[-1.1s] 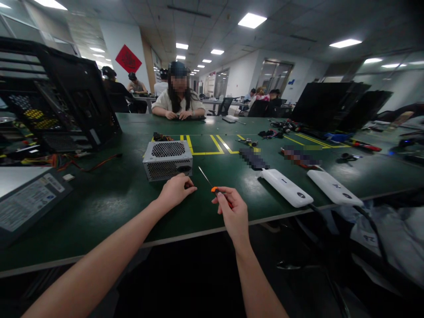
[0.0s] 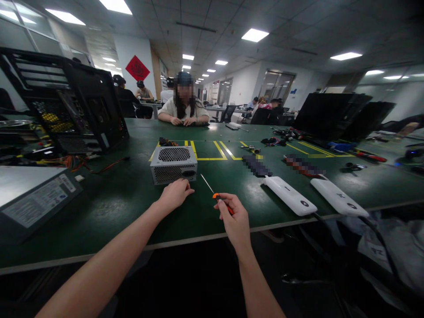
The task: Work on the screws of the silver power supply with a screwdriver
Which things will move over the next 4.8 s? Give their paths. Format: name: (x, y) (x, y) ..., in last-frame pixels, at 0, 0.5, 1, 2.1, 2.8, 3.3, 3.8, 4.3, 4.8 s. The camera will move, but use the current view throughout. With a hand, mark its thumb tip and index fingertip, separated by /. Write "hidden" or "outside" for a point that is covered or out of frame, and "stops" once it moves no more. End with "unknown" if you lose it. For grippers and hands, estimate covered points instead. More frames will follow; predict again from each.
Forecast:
orange and black screwdriver: (215, 195) (208, 195) (208, 197) (199, 199) (205, 201) (208, 200) (211, 189) (200, 167) (202, 175)
left hand: (193, 191)/(188, 192) (192, 191)/(188, 191) (191, 176)/(188, 178) (186, 172)/(187, 173) (190, 183)/(189, 186) (189, 176)/(194, 161) (176, 170)/(172, 149) (176, 175)/(167, 154) (184, 174)/(184, 171)
right hand: (220, 200)/(218, 197) (211, 203)/(209, 193) (210, 205)/(209, 195) (203, 208)/(201, 198) (208, 209)/(205, 199) (210, 207)/(208, 197) (210, 198)/(211, 187) (191, 169)/(199, 167) (198, 176)/(202, 174)

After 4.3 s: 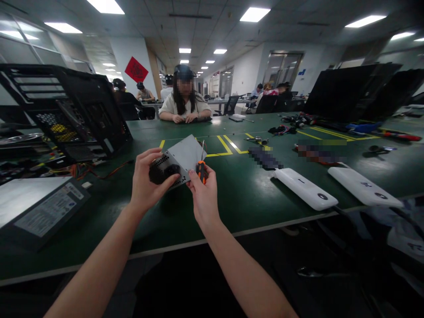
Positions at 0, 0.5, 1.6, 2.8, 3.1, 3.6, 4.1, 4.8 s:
orange and black screwdriver: (201, 166) (204, 174) (208, 194) (199, 189) (203, 188) stops
left hand: (176, 176)/(164, 155) (186, 174)/(185, 171) (189, 176)/(192, 170) (189, 176)/(193, 168) (189, 176)/(193, 167) (190, 176)/(193, 167) (190, 175)/(193, 168) (191, 175)/(195, 161)
right hand: (191, 169)/(200, 166) (200, 175)/(205, 172) (212, 202)/(207, 194) (199, 199)/(197, 194) (203, 201)/(199, 200) (210, 193)/(209, 188) (210, 197)/(203, 188) (208, 193)/(207, 186)

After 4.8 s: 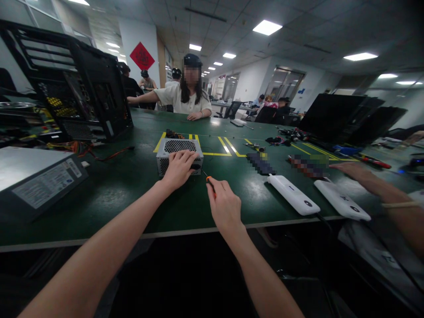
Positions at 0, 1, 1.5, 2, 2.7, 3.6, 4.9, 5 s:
orange and black screwdriver: (209, 180) (200, 182) (201, 188) (205, 182) (202, 177) (205, 186) stops
right hand: (211, 186)/(210, 180) (200, 195)/(195, 184) (198, 198)/(200, 190) (208, 195)/(206, 197) (208, 187)/(202, 185) (204, 191)/(202, 187) (204, 193)/(202, 188) (203, 194)/(201, 192)

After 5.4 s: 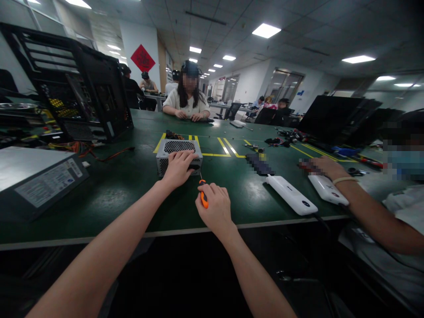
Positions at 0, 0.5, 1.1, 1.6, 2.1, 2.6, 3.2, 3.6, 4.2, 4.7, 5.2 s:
right hand: (200, 194)/(199, 191) (201, 194)/(199, 193) (203, 195)/(200, 193) (201, 194)/(200, 192) (202, 195)/(199, 193) (204, 195)/(201, 190) (205, 193)/(204, 188) (207, 192)/(207, 187) (206, 191)/(202, 188) (210, 189)/(207, 185) (210, 190)/(210, 185)

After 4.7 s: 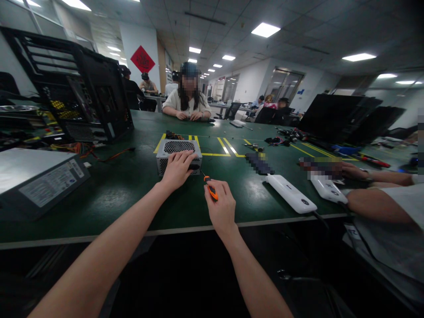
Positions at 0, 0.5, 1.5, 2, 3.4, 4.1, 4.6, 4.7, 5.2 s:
left hand: (192, 169)/(198, 156) (192, 169)/(198, 156) (192, 169)/(195, 166) stops
right hand: (209, 188)/(206, 184) (209, 188)/(209, 184) (211, 194)/(202, 196) (208, 192)/(205, 187) (212, 188)/(207, 185) (206, 193)/(210, 190) (209, 189)/(214, 182) (211, 190)/(217, 180) (215, 181)/(212, 179)

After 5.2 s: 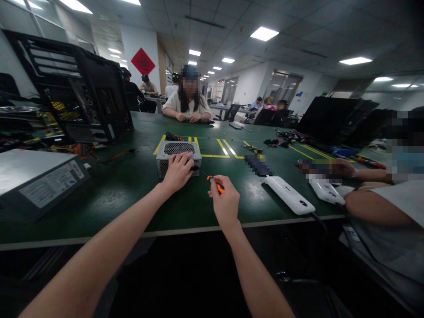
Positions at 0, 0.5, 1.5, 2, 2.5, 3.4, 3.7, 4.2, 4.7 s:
orange and black screwdriver: (213, 182) (210, 183) (208, 186) (211, 185) (206, 187) stops
right hand: (214, 183)/(211, 181) (212, 187)/(209, 184) (208, 191)/(208, 188) (211, 186)/(211, 187) (208, 193)/(207, 187) (205, 185)/(210, 186) (206, 184)/(209, 185) (206, 188)/(203, 185) (205, 186)/(205, 185)

